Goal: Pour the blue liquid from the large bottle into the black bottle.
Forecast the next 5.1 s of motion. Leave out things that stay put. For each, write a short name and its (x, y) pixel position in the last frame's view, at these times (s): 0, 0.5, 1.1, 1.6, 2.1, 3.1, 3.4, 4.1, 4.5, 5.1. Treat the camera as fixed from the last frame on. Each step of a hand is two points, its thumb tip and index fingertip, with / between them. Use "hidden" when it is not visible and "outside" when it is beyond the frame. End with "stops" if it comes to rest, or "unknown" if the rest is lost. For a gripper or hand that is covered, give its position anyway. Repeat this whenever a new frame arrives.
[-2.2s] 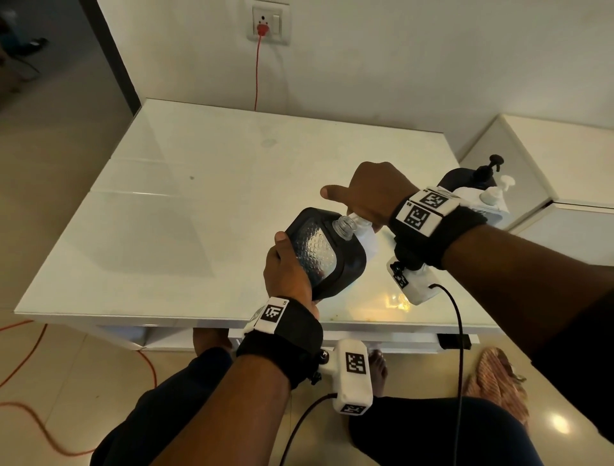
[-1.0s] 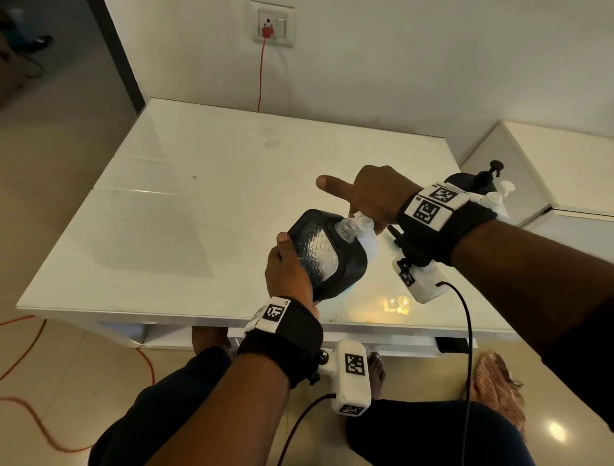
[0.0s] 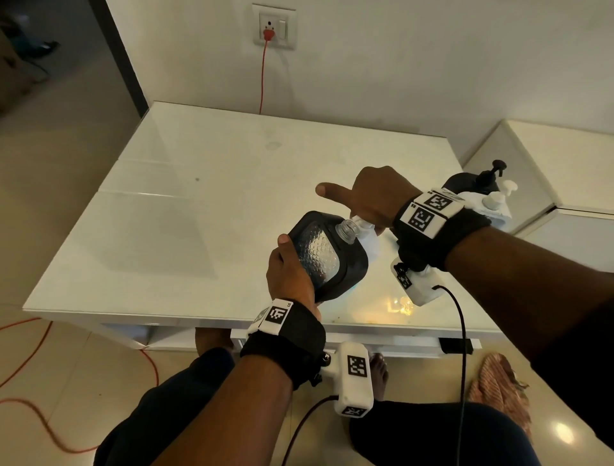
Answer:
right hand: (315, 187)/(363, 217) (314, 188)/(365, 213) (342, 182)/(356, 205) (326, 143)/(340, 214) (323, 156)/(337, 217) (325, 153)/(335, 217) (322, 160)/(337, 219) (317, 161)/(331, 215) stops

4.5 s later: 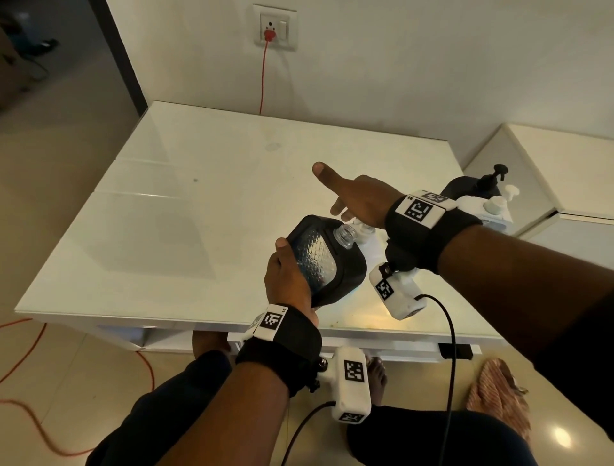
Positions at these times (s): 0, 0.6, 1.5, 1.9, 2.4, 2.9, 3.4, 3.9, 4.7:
right hand: (318, 161)/(330, 215) (318, 165)/(330, 216) (312, 161)/(335, 206) (312, 172)/(334, 226) (314, 168)/(331, 219) (313, 169)/(333, 215) (310, 168)/(335, 212) (309, 168)/(335, 209) (315, 161)/(339, 201)

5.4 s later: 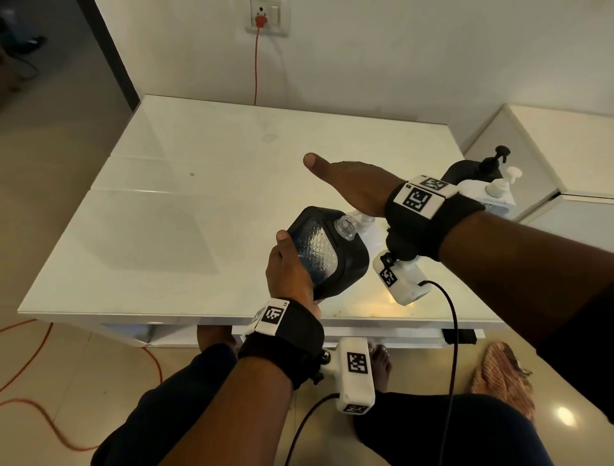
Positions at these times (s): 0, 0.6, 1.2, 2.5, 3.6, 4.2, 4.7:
right hand: (306, 151)/(337, 196) (304, 150)/(325, 188) (309, 156)/(334, 163) (308, 154)/(335, 156) (310, 152)/(330, 178) (310, 157)/(345, 203) (301, 153)/(325, 196)

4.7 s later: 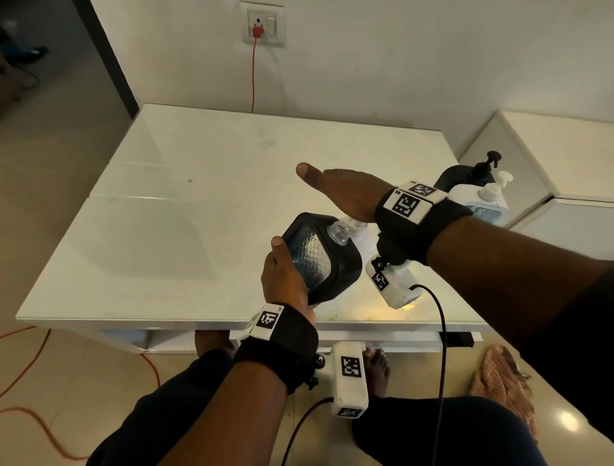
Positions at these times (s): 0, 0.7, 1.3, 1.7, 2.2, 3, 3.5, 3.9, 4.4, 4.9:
right hand: (295, 159)/(319, 200) (301, 165)/(328, 168) (303, 166)/(329, 168) (301, 166)/(328, 166) (301, 164)/(329, 163) (299, 168)/(330, 160) (295, 173)/(329, 157) (302, 167)/(334, 158) (300, 165)/(334, 155) (299, 166)/(332, 153)

